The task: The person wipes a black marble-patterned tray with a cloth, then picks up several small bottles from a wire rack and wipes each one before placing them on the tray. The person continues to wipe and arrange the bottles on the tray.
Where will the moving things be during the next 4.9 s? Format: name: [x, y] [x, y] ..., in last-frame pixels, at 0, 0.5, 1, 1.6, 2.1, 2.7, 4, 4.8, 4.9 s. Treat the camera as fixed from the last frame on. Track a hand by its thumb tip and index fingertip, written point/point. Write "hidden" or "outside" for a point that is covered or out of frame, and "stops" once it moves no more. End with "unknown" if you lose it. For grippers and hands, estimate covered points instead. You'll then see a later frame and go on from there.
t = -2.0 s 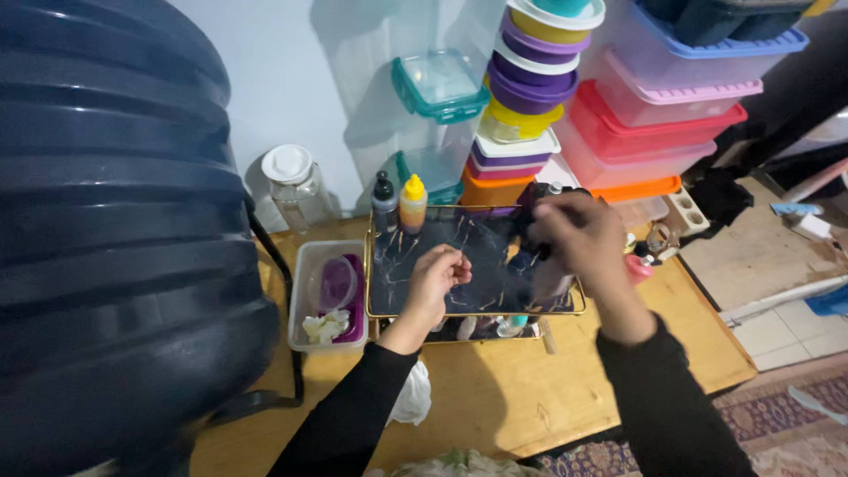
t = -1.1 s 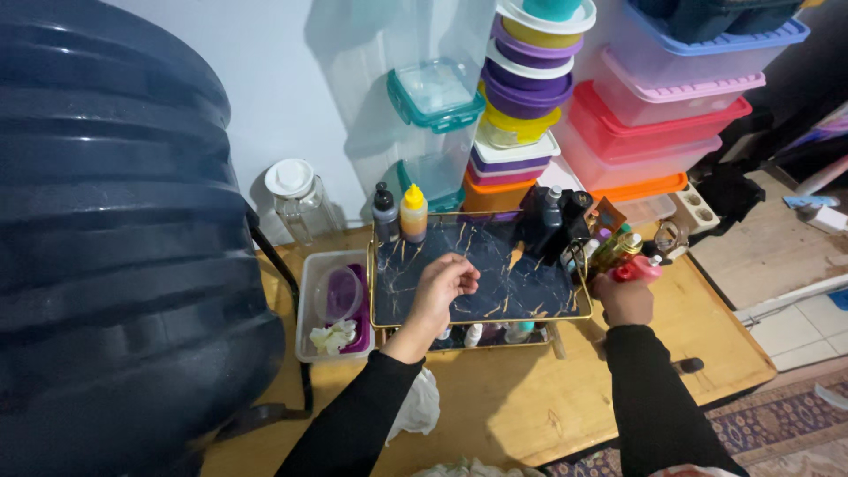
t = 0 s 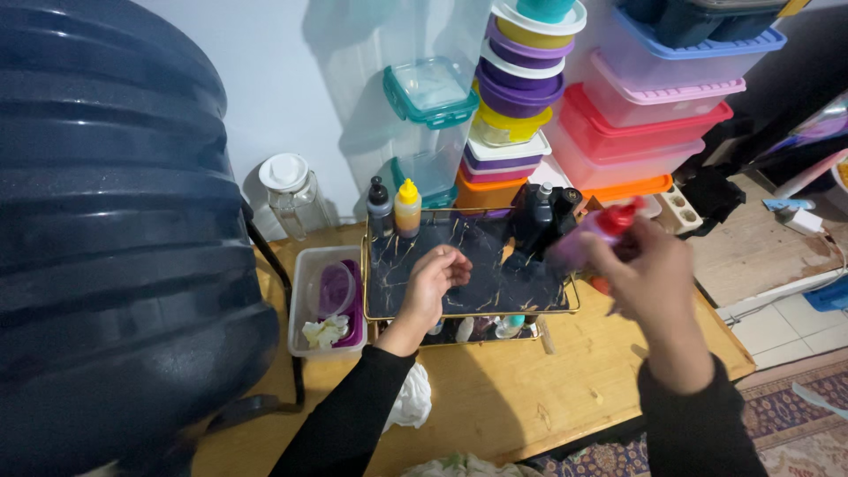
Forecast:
mauve wiping cloth: [623, 285] [493, 278] [440, 244] [448, 259] [451, 273] [449, 283] [475, 286] [467, 260] [476, 263]
magenta ink bottle with red cap: [590, 238] [470, 253] [453, 228] [448, 240] [443, 243] [438, 240] [457, 252] [461, 258] [463, 257]
left hand: [448, 255]/[458, 260] [447, 257]/[470, 252] [420, 243]/[449, 239] [417, 247]/[449, 250] [419, 245]/[453, 241] [415, 244]/[454, 242] [467, 268]/[455, 238] [464, 265]/[457, 243] [470, 271]/[457, 243]
right hand: [588, 235]/[607, 221] [477, 246]/[481, 239] [440, 268]/[435, 239] [448, 275]/[438, 250] [453, 280]/[441, 259] [452, 288]/[449, 272] [485, 256]/[480, 237] [469, 266]/[470, 250] [480, 263]/[477, 244]

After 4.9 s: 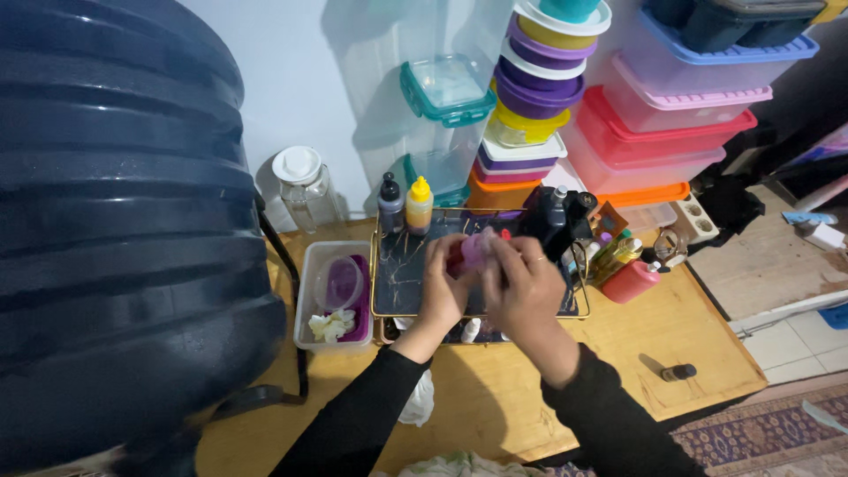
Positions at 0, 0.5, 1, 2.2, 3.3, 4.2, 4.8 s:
mauve wiping cloth: [488, 258] [532, 285] [524, 316] [483, 275] [631, 326] [643, 329] [596, 318]
magenta ink bottle with red cap: [474, 252] [467, 244] [471, 246] [444, 205] stops
pink spray bottle: [629, 280] [629, 280] [629, 280] [629, 280] [629, 280] [646, 282] [583, 297]
left hand: [479, 267]/[468, 238] [471, 259]/[466, 227] [464, 254]/[467, 225] [428, 244]/[439, 247] [422, 229]/[474, 236] [448, 238]/[489, 243] [565, 315]/[563, 261]
right hand: [491, 259]/[490, 239] [538, 243]/[517, 244] [480, 281]/[479, 252] [452, 221]/[466, 201] [643, 281]/[643, 281] [638, 283]/[651, 281] [580, 267]/[577, 256]

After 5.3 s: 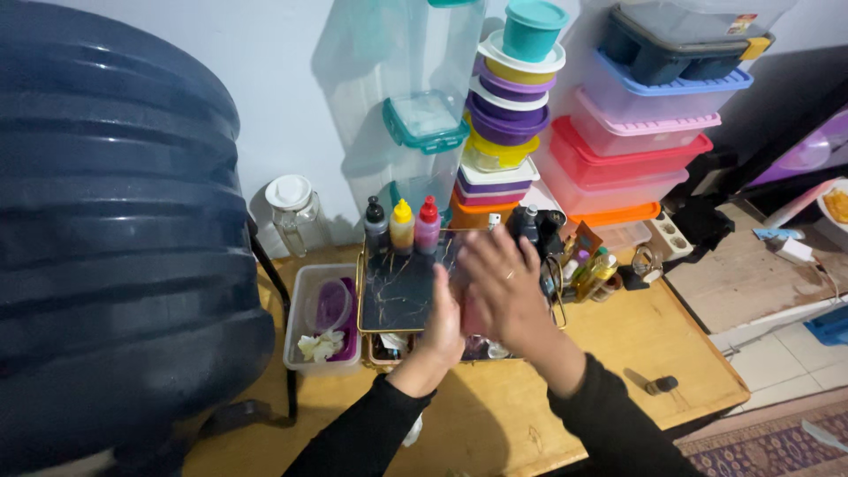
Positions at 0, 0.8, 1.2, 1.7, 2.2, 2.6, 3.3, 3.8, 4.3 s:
mauve wiping cloth: [466, 272] [490, 276] [506, 279] [476, 305] [506, 296] [524, 312] [608, 338] [612, 349] [611, 306]
pink spray bottle: [474, 294] [479, 280] [479, 282] [454, 256] [484, 259] [503, 259] [558, 270] stops
left hand: [435, 266]/[480, 254] [453, 274]/[488, 273] [463, 274]/[488, 280] [435, 257]/[445, 261] [513, 279]/[488, 258] [525, 274]/[504, 246] [567, 297]/[551, 252] [575, 291]/[544, 274] [489, 280]/[476, 281]
right hand: [474, 287]/[466, 250] [487, 294]/[499, 261] [524, 253]/[497, 234] [471, 287]/[469, 258] [483, 298]/[500, 260] [526, 310]/[535, 291] [626, 319]/[628, 308] [630, 329]/[633, 320] [619, 290]/[628, 286]

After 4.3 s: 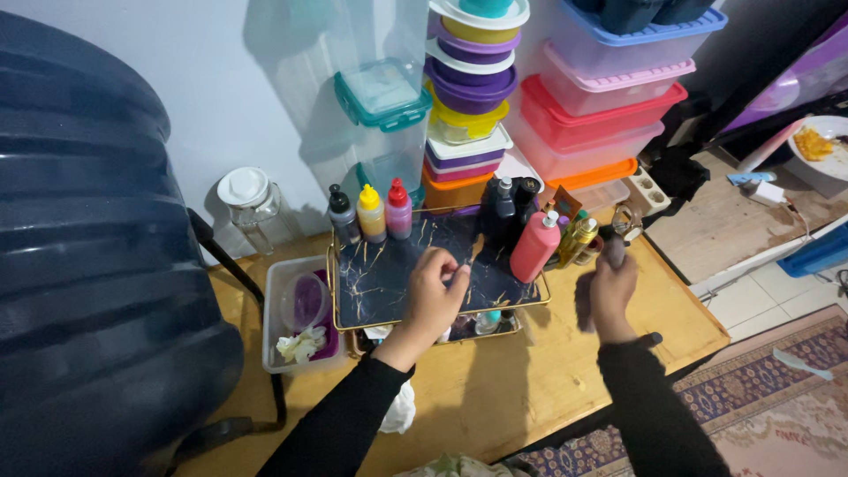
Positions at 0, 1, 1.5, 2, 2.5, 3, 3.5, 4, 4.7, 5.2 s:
mauve wiping cloth: [596, 276] [625, 312] [530, 307] [495, 321] [507, 301] [500, 306] [468, 320] [462, 297] [498, 318] [466, 328]
amber spray bottle with gold collar: [576, 240] [595, 298] [489, 320] [454, 343] [463, 329] [462, 311] [434, 282] [442, 262] [480, 302] [442, 271]
left hand: [467, 267]/[454, 270] [473, 286]/[467, 285] [518, 346]/[525, 298] [484, 347]/[492, 317] [491, 346]/[495, 304] [481, 317]/[485, 299] [452, 292]/[435, 241] [424, 255]/[443, 235] [443, 275]/[446, 242] [401, 249]/[425, 236]
right hand: [603, 259]/[612, 254] [608, 281]/[633, 255] [521, 309]/[523, 261] [470, 299]/[480, 267] [500, 293]/[497, 255] [510, 241]/[458, 242] [474, 303]/[466, 262] [463, 328]/[466, 273] [486, 239]/[456, 252] [475, 298]/[464, 261]

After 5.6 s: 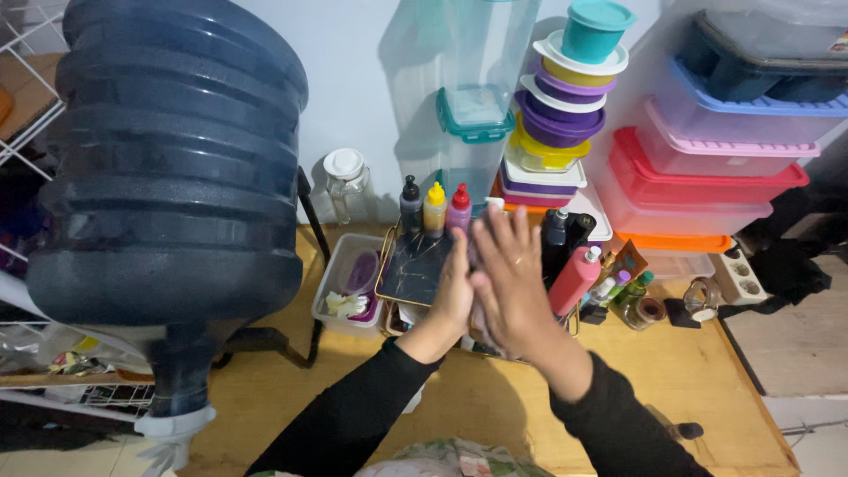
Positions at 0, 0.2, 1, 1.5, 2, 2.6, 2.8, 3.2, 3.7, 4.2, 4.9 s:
mauve wiping cloth: [482, 311] [507, 269] [475, 317] [525, 316] [548, 321] [567, 314] [667, 292] [654, 325] [626, 299] [731, 292] [546, 268]
amber spray bottle with gold collar: [480, 258] [492, 273] [454, 223] [404, 210] stops
green bottle with purple cap: [616, 286] [616, 286] [616, 286] [616, 286] [616, 286] [616, 286] [616, 286] [616, 286] [612, 280] [701, 245] [490, 264]
left hand: [457, 234]/[495, 227] [485, 237]/[512, 234] [435, 204]/[455, 190] [422, 206]/[406, 189] [422, 220]/[400, 195] [420, 211]/[385, 192] [456, 223]/[440, 206] [501, 252]/[500, 243] [493, 261]/[493, 258] [529, 273]/[530, 270] [507, 284]/[491, 250]
right hand: [476, 271]/[484, 220] [519, 212]/[502, 182] [497, 262]/[477, 267] [523, 286]/[503, 282] [562, 292]/[540, 293] [585, 283]/[560, 278] [707, 267]/[698, 230] [649, 277]/[651, 274] [620, 275]/[622, 271] [739, 249]/[745, 236] [543, 240]/[540, 206]

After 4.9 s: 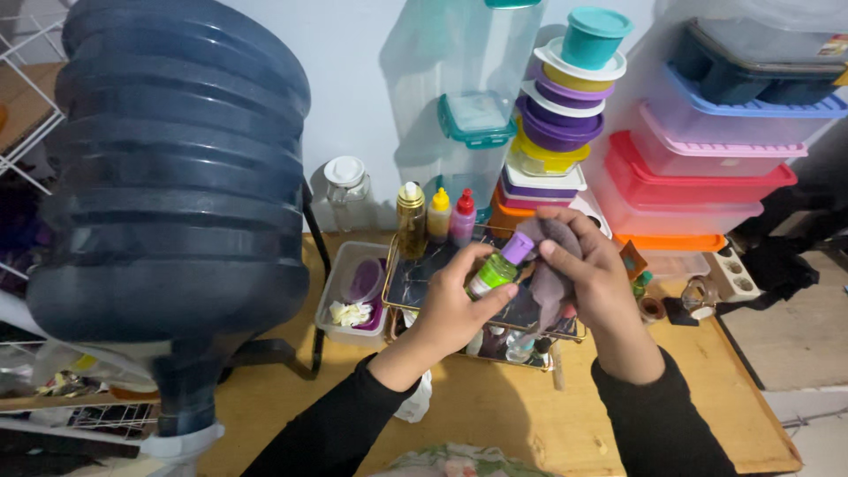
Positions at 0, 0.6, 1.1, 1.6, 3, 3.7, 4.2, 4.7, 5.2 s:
mauve wiping cloth: [551, 272] [495, 276] [481, 251] [481, 284] [504, 284] [509, 279] [520, 280] [504, 374] [516, 349]
green bottle with purple cap: [497, 269] [477, 275] [467, 235] [461, 231] [469, 254] [463, 268] [462, 270] [430, 258] [403, 247]
left hand: [514, 288]/[498, 255] [494, 286]/[498, 274] [434, 244]/[470, 237] [470, 245]/[466, 224] [488, 256]/[486, 234] [469, 250]/[482, 247] [460, 248]/[485, 249] [434, 241]/[444, 229] [407, 253]/[396, 230]
right hand: [549, 244]/[544, 210] [504, 244]/[498, 236] [472, 261]/[493, 219] [476, 265]/[480, 237] [515, 246]/[504, 231] [504, 238]/[497, 247] [528, 223]/[517, 230] [458, 354]/[457, 350] [485, 306]/[486, 314]

